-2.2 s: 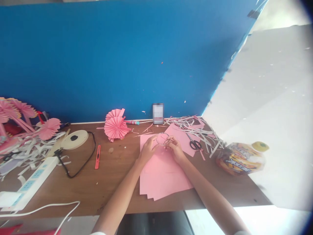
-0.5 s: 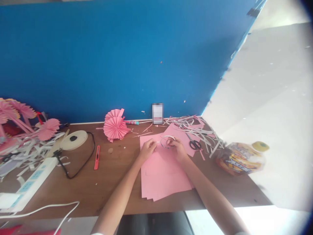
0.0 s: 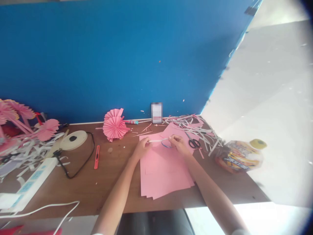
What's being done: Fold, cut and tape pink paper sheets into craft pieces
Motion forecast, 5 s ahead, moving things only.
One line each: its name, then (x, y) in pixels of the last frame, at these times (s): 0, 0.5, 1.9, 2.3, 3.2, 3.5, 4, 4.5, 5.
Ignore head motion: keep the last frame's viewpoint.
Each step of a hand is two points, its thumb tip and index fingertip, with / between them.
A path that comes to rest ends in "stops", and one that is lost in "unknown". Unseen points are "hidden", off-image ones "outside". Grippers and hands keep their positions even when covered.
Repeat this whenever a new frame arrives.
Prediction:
thin white tape roll: (168, 142) (170, 141) (171, 140) (171, 140) (179, 139) (180, 140) (181, 140) (177, 141) (178, 141)
left hand: (152, 143)/(151, 144) (149, 149)/(153, 139) (157, 144)/(157, 147) (150, 139)/(150, 141) (146, 140)/(146, 143) (146, 142)/(145, 146) (145, 141)/(144, 145) (143, 139)/(142, 143) (144, 142)/(142, 146)
right hand: (170, 137)/(173, 143) (171, 137)/(173, 142) (173, 137)/(175, 141) (171, 137)/(174, 143) (174, 138)/(176, 139) (176, 139)/(178, 139) (178, 138)/(177, 139) (175, 138)/(176, 139) (174, 140)/(175, 140)

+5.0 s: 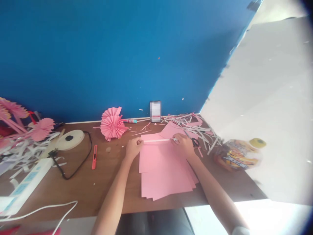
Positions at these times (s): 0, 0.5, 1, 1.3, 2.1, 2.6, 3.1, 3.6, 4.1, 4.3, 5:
thin white tape roll: (178, 140) (175, 140) (177, 139) (174, 139) (171, 139) (167, 144) (166, 145) (161, 137) (181, 136) hidden hidden
left hand: (142, 142)/(140, 145) (141, 144)/(140, 147) (143, 141)/(142, 144) (146, 142)/(145, 145) (152, 143)/(151, 147) (158, 148)/(156, 150) (162, 150)/(159, 152) (156, 141)/(156, 144) (151, 142)/(151, 143) (157, 149)/(157, 141) (162, 155)/(159, 150)
right hand: (173, 139)/(174, 139) (171, 141)/(172, 142) (174, 138)/(173, 137) (177, 135)/(178, 135) (178, 135)/(180, 136) (175, 139)/(177, 141) (173, 139)/(175, 143) (169, 137)/(166, 144) (181, 132)/(177, 134) (194, 132)/(187, 131) (175, 139)/(173, 136)

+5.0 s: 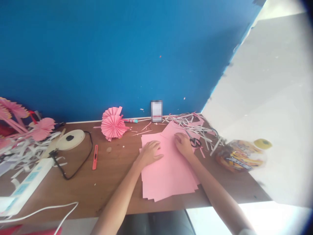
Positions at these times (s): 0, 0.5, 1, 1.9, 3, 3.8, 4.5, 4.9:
thin white tape roll: hidden hidden (189, 119) (188, 118) (161, 146) stops
left hand: (163, 156)/(160, 150) (161, 151)/(160, 150) (161, 150)/(162, 147) (162, 152)/(164, 142) (154, 144)/(156, 139) stops
right hand: (177, 139)/(174, 136) (181, 131)/(178, 128) (185, 124)/(184, 123) (196, 115)/(192, 114) (165, 143)/(163, 139) (166, 143)/(163, 139) (168, 145)/(163, 141) (169, 145)/(167, 142)

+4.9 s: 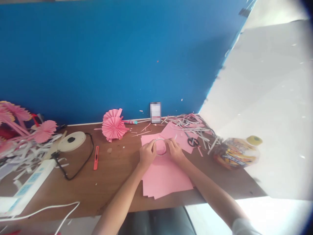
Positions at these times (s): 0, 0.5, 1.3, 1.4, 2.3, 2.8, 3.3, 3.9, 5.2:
thin white tape roll: (160, 146) (154, 142) (152, 141) (152, 143) (155, 146) (158, 148) (159, 149) (156, 147) (162, 150)
left hand: (154, 144)/(156, 140) (147, 140)/(148, 143) (145, 140)/(148, 140) (146, 140)/(148, 139) (150, 142)/(152, 140) (155, 143)/(157, 141) (156, 144)/(158, 140) (153, 142)/(154, 138) (157, 145)/(160, 141)
right hand: (168, 144)/(165, 142) (164, 143)/(163, 143) (184, 132)/(184, 132) (180, 132)/(182, 132) (184, 131)/(184, 130) (170, 136)/(169, 130) (165, 142)/(164, 144) (177, 134)/(178, 134) (166, 138)/(161, 141)

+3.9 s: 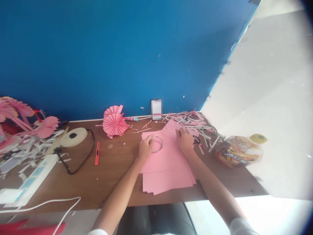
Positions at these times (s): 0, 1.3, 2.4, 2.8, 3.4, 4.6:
thin white tape roll: (156, 144) (162, 147) (158, 146) (158, 146) (159, 146) (160, 148)
left hand: (153, 139)/(154, 135) (158, 142)/(160, 138) (155, 141)/(157, 140) (155, 141)/(157, 140) (156, 141)/(157, 140) (157, 143)/(159, 142)
right hand: (178, 131)/(178, 131) (167, 135)/(161, 138) (173, 139)/(173, 139) (174, 141)/(173, 141) (180, 131)/(179, 128) (163, 142)/(161, 139)

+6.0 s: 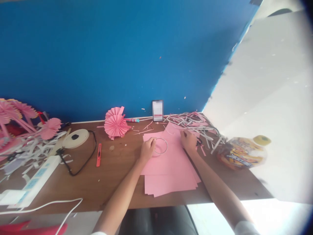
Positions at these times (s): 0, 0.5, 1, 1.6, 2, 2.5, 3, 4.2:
right hand: (182, 131)/(182, 132) (174, 138)/(170, 135) (170, 140)/(166, 137) (167, 141)/(165, 138) (167, 141)/(166, 139) (168, 141)/(166, 139) (165, 145)/(163, 141) (164, 146)/(164, 142)

